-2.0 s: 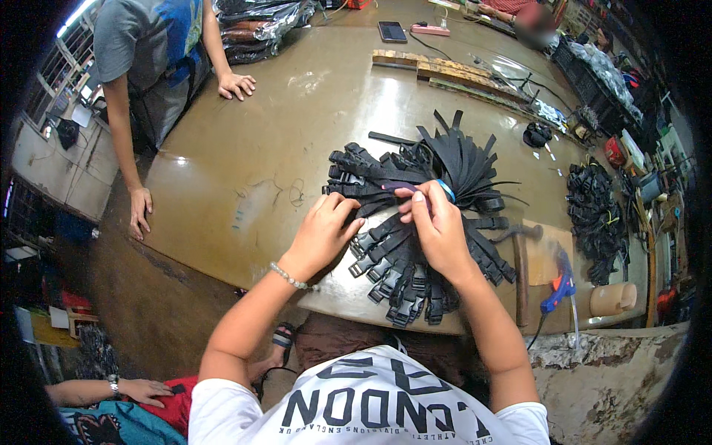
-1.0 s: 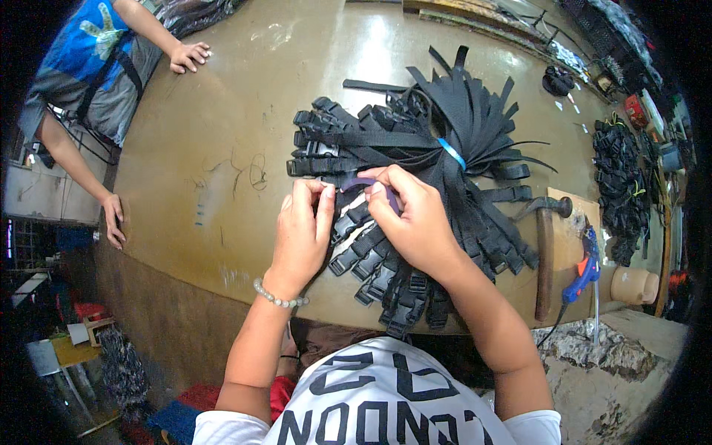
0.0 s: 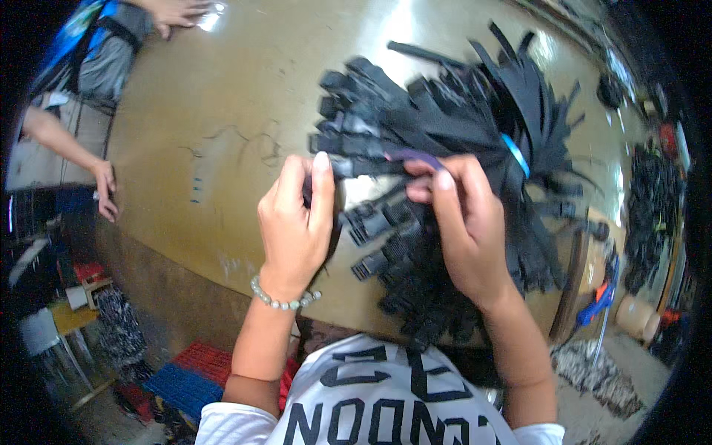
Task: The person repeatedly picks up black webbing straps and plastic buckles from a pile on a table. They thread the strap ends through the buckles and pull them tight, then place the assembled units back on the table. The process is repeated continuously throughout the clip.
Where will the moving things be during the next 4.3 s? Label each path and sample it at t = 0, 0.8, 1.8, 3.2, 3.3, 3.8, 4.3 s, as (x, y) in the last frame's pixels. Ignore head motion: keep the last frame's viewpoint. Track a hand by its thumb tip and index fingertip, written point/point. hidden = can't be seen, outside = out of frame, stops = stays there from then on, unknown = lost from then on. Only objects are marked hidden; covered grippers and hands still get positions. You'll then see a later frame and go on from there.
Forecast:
purple thread snips: (421, 158) (460, 146) (426, 155) (418, 183) (415, 183) (408, 187) (492, 132)
tied bundle of black buckle straps: (467, 167) (453, 194) (475, 184) (466, 184) (465, 186) (469, 189) (463, 177)
right hand: (433, 173)/(425, 172) (484, 164)/(462, 169) (441, 171)/(426, 175) (427, 190)/(425, 199) (421, 192)/(427, 199) (415, 194)/(423, 196) (516, 149)/(490, 157)

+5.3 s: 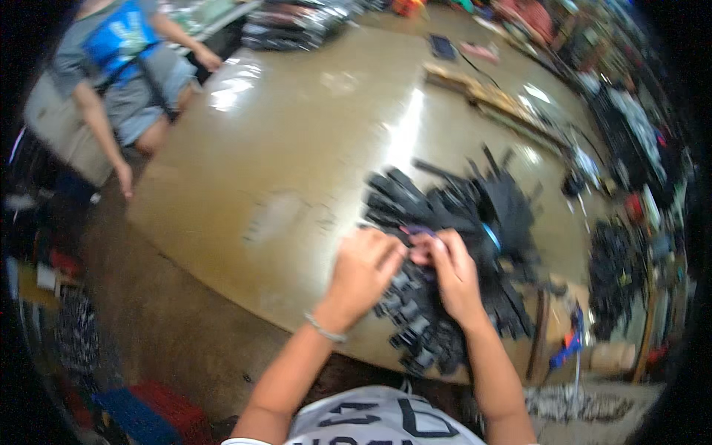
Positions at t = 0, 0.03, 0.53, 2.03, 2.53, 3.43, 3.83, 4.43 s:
purple thread snips: (421, 230) (422, 231) (421, 230) (413, 239) (415, 239) (426, 250) (422, 252) (428, 245)
left hand: (401, 250)/(395, 244) (399, 251)/(392, 244) (394, 246)/(389, 240) (387, 232)/(384, 229) (384, 233)/(380, 230) (400, 276)/(390, 258) (401, 276)/(390, 244) (402, 276)/(396, 249)
right hand: (435, 238)/(423, 243) (432, 239)/(420, 244) (428, 241)/(425, 245) (419, 248)/(419, 241) (420, 244)/(420, 246) (431, 255)/(427, 259) stops

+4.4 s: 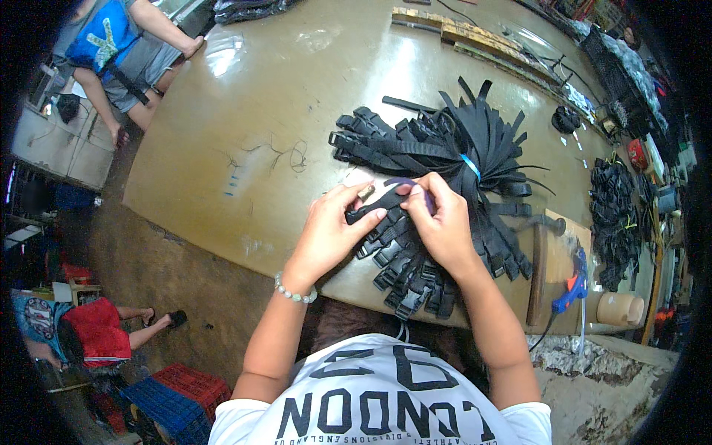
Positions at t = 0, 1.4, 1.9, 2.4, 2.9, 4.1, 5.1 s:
purple thread snips: (405, 181) (393, 193) (411, 171) (392, 159) (397, 175) (391, 182) (395, 176)
left hand: (382, 216)/(374, 189) (366, 197)/(358, 195) (358, 174)/(357, 146) (374, 187)/(366, 180) (369, 173)/(363, 177) (363, 177)/(353, 176) (367, 194)/(365, 185)
right hand: (409, 193)/(410, 194) (398, 198)/(407, 202) (418, 180)/(420, 187) (400, 167)/(395, 176) (403, 184)/(406, 186) (395, 188)/(399, 186) (402, 184)/(404, 189)

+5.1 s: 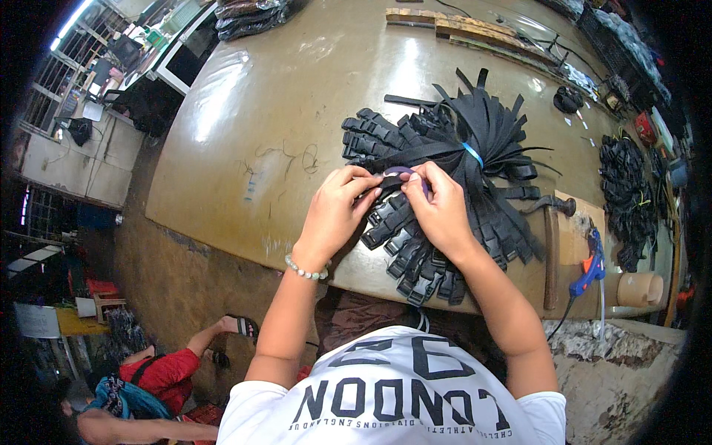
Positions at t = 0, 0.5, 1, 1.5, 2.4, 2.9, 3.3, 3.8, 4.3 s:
purple thread snips: (402, 170) (397, 188) (419, 159) (407, 180) (407, 168) (407, 164) (409, 170) (404, 177) (400, 180)
left hand: (377, 189)/(374, 180) (367, 193)/(364, 189) (395, 189)/(389, 181) (379, 187)/(370, 184) (374, 177)/(365, 171) (386, 199)/(383, 186) (378, 188)/(373, 182) stops
right hand: (409, 177)/(412, 181) (402, 189)/(405, 184) (427, 165)/(423, 179) (412, 185)/(414, 185) (412, 174)/(414, 183) (416, 169)/(413, 183) (413, 172)/(410, 183) (407, 180)/(407, 186) (404, 182)/(406, 181)

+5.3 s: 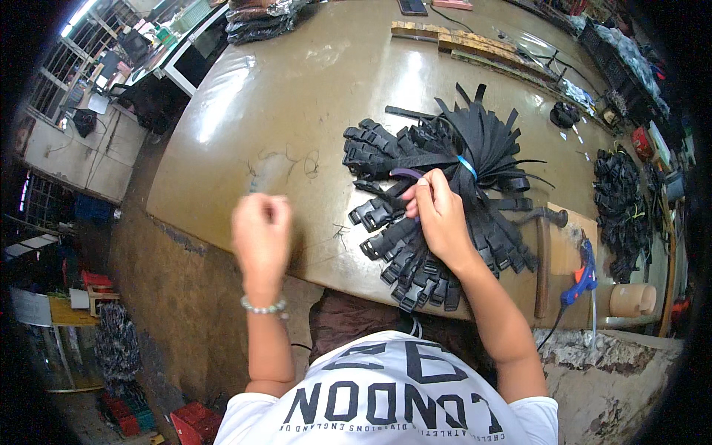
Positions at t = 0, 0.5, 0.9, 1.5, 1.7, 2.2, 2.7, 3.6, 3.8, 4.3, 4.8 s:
purple thread snips: (411, 172) (405, 150) (397, 160) (406, 151) (413, 150) (408, 175) (406, 181) (458, 128) (437, 149) (425, 160) (402, 169)
tied bundle of black buckle straps: (439, 191) (441, 191) (440, 189) (440, 192) (440, 192) (442, 193) (441, 193) (448, 186) (449, 180) (455, 193) (444, 194)
left hand: (281, 199)/(274, 211) (376, 169)/(374, 164) (373, 167)/(370, 163) (279, 161)/(272, 164) (374, 166)/(370, 170) (394, 206)/(380, 182) (393, 209)/(379, 180) (417, 183)/(409, 172) (423, 175)/(419, 169) (401, 180)/(401, 179) (377, 176)/(369, 176)
right hand: (419, 179)/(414, 191) (411, 156)/(408, 155) (405, 165)/(409, 168) (412, 156)/(411, 161) (425, 155)/(417, 162) (415, 177)/(420, 180) (410, 188)/(417, 187) (470, 137)/(464, 146) (443, 139)/(435, 139) (432, 165)/(427, 169) (409, 174)/(410, 185)

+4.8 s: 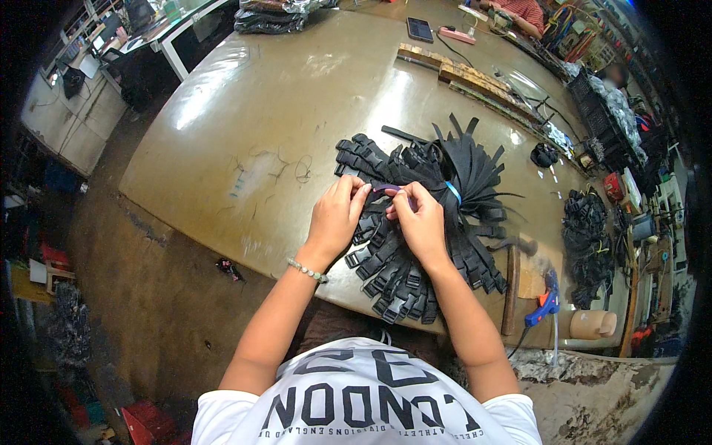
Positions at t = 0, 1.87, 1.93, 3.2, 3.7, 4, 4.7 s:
purple thread snips: (390, 187) (395, 200) (393, 202) (413, 186) (409, 183) (422, 174) (407, 191)
left hand: (367, 190)/(358, 188) (374, 194)/(368, 196) (374, 194)/(368, 195) (382, 171)/(379, 167) (378, 167)/(371, 165) (291, 169)/(274, 159) (390, 207)/(390, 185)
right hand: (397, 193)/(396, 202) (401, 206)/(405, 207) (400, 206)/(404, 208) (420, 198)/(424, 197) (420, 189)/(424, 193) (432, 184)/(429, 184) (415, 199)/(420, 198)

